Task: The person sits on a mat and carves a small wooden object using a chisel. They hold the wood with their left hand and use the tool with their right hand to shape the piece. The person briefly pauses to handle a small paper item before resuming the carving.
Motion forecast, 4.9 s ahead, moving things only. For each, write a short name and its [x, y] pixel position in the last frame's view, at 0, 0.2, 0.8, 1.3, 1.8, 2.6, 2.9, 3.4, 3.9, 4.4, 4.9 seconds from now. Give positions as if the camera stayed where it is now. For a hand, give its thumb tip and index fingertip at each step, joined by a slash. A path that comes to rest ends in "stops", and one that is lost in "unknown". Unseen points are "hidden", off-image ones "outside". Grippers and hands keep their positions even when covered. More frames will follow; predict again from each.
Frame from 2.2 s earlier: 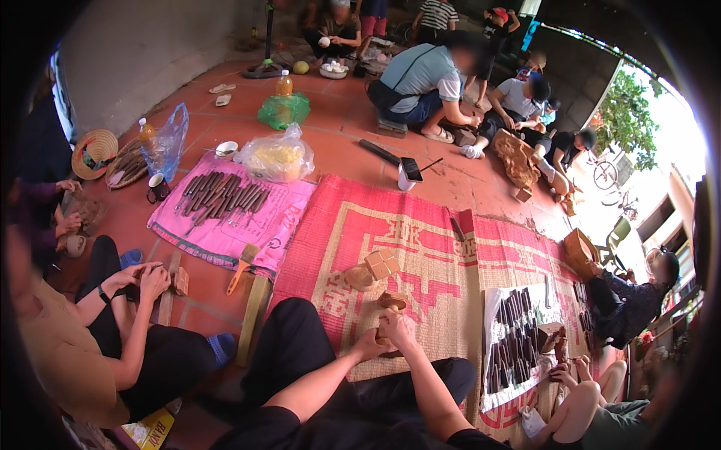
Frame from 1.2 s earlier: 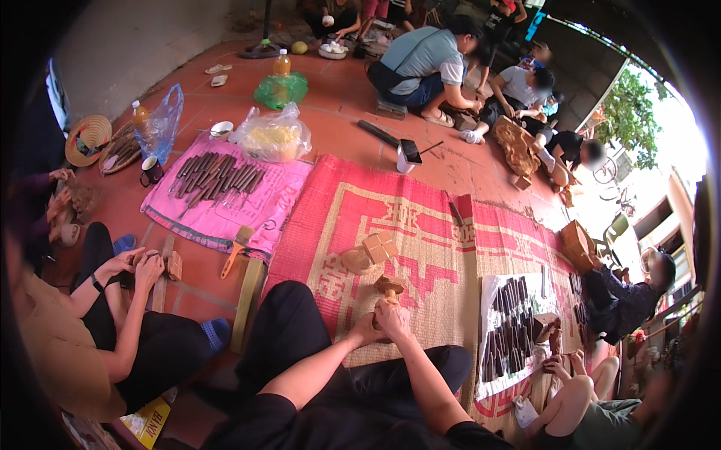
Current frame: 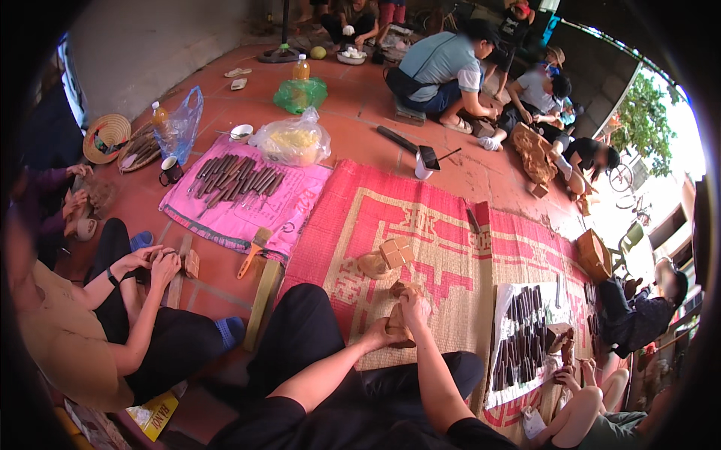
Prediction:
small piece of sandpaper: [407, 292] [408, 293] [410, 295] [415, 298] [416, 297] [416, 308] [419, 307] [418, 308] [418, 318] stops
right hand: [401, 298]/[403, 296] [397, 315]/[400, 312] [408, 295]/[411, 295] [415, 298]/[417, 297] [416, 298]/[418, 297] [413, 310]/[416, 309] [417, 314]/[418, 313] stops

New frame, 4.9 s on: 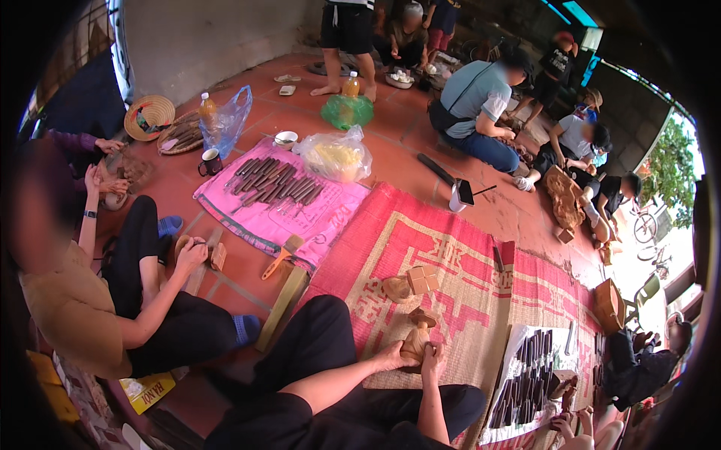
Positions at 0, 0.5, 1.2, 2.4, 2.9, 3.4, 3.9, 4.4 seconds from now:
small piece of sandpaper: [433, 345] [435, 337] [444, 337] [442, 336] [442, 333] [445, 330] hidden hidden
right hand: [429, 345]/[432, 346] [430, 344]/[433, 343] [440, 339]/[440, 340] [437, 339]/[438, 338] [440, 334]/[441, 334] [442, 332]/[443, 330] [440, 335]/[442, 333] [425, 333]/[427, 332]

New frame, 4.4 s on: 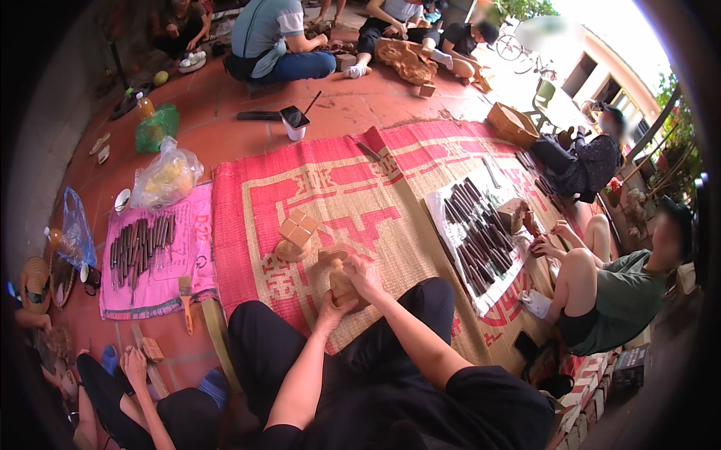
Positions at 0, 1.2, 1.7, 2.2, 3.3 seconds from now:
right hand: [347, 267]/[349, 264] [343, 261]/[343, 259] [335, 266]/[337, 265] [324, 280]/[327, 282] [329, 273]/[331, 273]

